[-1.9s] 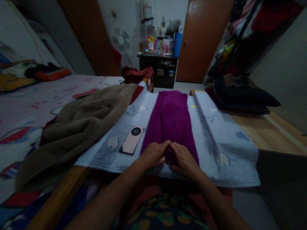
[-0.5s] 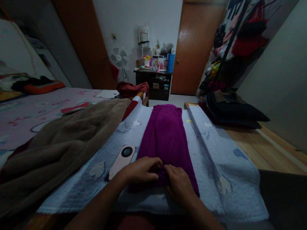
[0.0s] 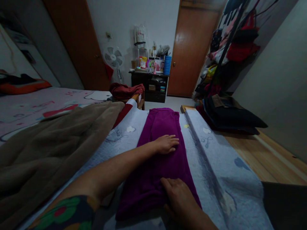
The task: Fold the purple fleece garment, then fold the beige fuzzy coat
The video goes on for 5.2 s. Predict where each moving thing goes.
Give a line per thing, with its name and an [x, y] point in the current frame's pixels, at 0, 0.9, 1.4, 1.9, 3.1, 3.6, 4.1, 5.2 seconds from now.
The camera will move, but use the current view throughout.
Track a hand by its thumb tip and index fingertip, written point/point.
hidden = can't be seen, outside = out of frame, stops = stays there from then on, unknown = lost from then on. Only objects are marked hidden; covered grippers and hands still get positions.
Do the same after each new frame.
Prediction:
purple fleece garment: [160, 160] [156, 154] [169, 129] [168, 121] [162, 120] [165, 118] stops
left hand: [175, 151]/[180, 146] [173, 158]/[181, 152] unknown
right hand: [171, 205]/[160, 186] [177, 170]/[166, 159] [179, 129]/[173, 122] [174, 106]/[170, 104] [167, 105]/[166, 106] [180, 110]/[181, 112] [175, 116]/[176, 114] [179, 118]/[177, 121]

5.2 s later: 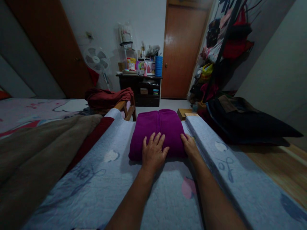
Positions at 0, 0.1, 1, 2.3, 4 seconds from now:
right hand: [181, 134]/[178, 136] [182, 134]/[178, 139] [162, 132]/[162, 126] [170, 126]/[170, 126] unknown

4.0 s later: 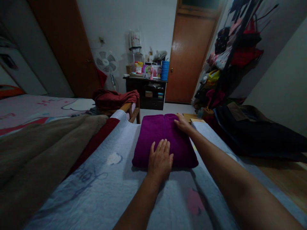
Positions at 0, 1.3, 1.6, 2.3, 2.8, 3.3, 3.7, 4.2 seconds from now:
left hand: [172, 153]/[170, 142] [163, 149]/[157, 138] [163, 149]/[162, 140] stops

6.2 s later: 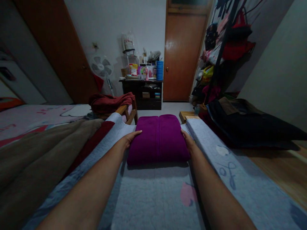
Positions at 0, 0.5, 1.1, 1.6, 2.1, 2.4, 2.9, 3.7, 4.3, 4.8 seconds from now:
purple fleece garment: [159, 139] [162, 137] [168, 227] outside outside outside outside outside outside outside
left hand: [143, 132]/[145, 135] [143, 130]/[147, 129] [124, 200]/[134, 177] outside [129, 194]/[138, 194] [135, 192]/[141, 190] [134, 193]/[123, 173] [168, 228]/[172, 197] [134, 195]/[132, 175] [144, 212]/[152, 192]
right hand: [179, 131]/[174, 130] [184, 130]/[179, 127] [217, 193]/[201, 177] outside unknown

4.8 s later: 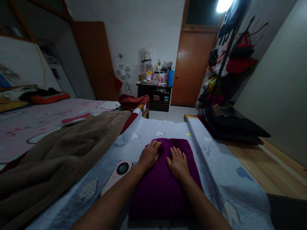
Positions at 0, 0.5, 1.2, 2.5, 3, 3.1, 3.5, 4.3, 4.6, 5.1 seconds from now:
left hand: [158, 152]/[162, 144] [152, 142]/[149, 137] [166, 156]/[165, 145] [168, 156]/[166, 146] [164, 148]/[161, 140] [164, 147]/[161, 140] [160, 145]/[158, 139] [168, 181]/[167, 167] [167, 182]/[166, 167] [167, 184]/[164, 167]
right hand: [168, 158]/[171, 148] [166, 158]/[168, 148] [172, 159]/[171, 149] [167, 163]/[168, 155] [165, 165]/[167, 155] [165, 165]/[167, 155] [165, 165]/[166, 156] [171, 177]/[168, 167] [170, 178]/[169, 165] [176, 178]/[179, 164]

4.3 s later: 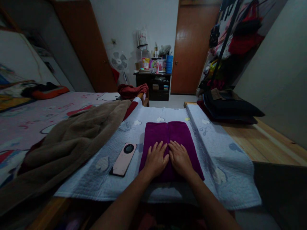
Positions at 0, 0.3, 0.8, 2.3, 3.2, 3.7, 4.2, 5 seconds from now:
left hand: [168, 155]/[167, 145] [167, 156]/[166, 145] [167, 157]/[164, 145] [166, 156]/[160, 144] [166, 134]/[165, 128] [166, 136]/[161, 128] stops
right hand: [170, 152]/[167, 145] [169, 152]/[169, 143] [175, 153]/[178, 143] [173, 153]/[175, 143] [171, 134]/[171, 128] [169, 136]/[171, 130] [171, 135]/[173, 129] [172, 135]/[176, 129]

